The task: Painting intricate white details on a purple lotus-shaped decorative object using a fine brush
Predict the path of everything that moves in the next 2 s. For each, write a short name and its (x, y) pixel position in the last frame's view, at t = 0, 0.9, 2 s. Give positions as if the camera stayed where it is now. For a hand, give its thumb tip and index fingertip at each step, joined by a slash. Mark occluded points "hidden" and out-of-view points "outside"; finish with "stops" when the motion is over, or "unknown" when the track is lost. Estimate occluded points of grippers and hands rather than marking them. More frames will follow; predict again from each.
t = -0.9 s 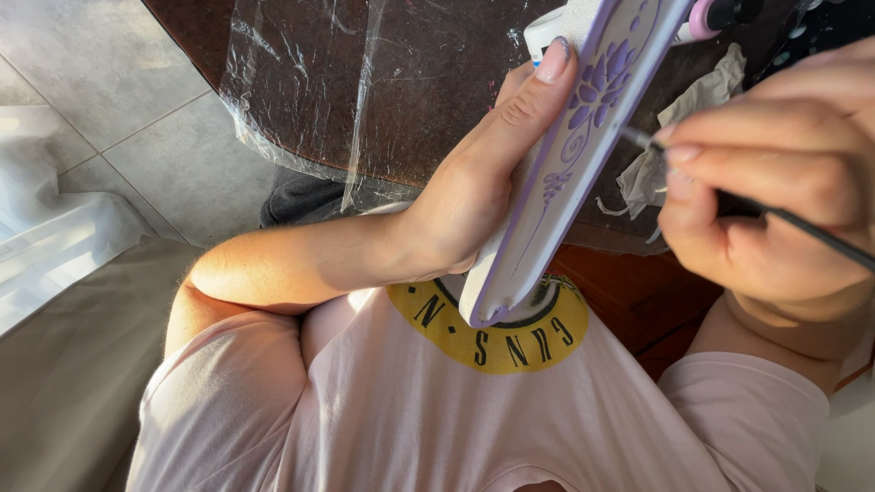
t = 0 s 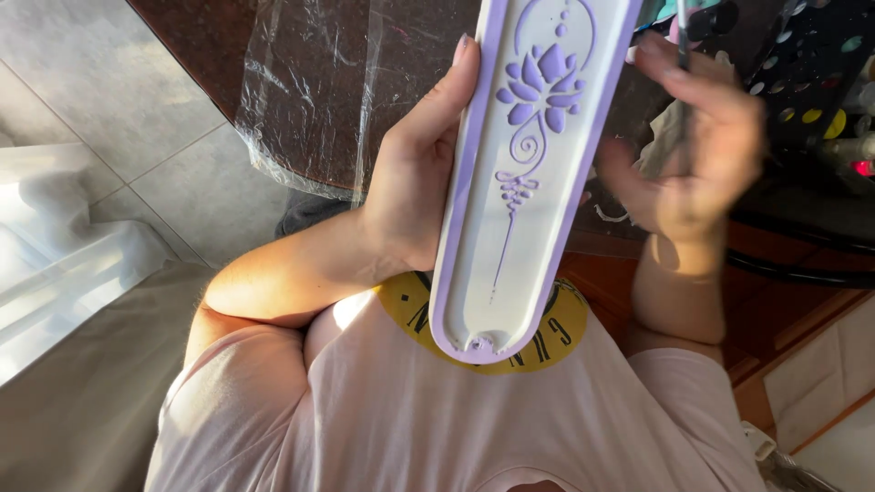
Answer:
purple and white lotus incense holder: (529, 148) (537, 168) (524, 165)
fine black paintbrush: (685, 75) (638, 149) (632, 178)
left hand: (467, 53)/(584, 101) (484, 71)/(605, 137) (472, 79)/(584, 137)
right hand: (619, 137)/(678, 83) (592, 124)/(624, 66) (553, 245)/(627, 183)

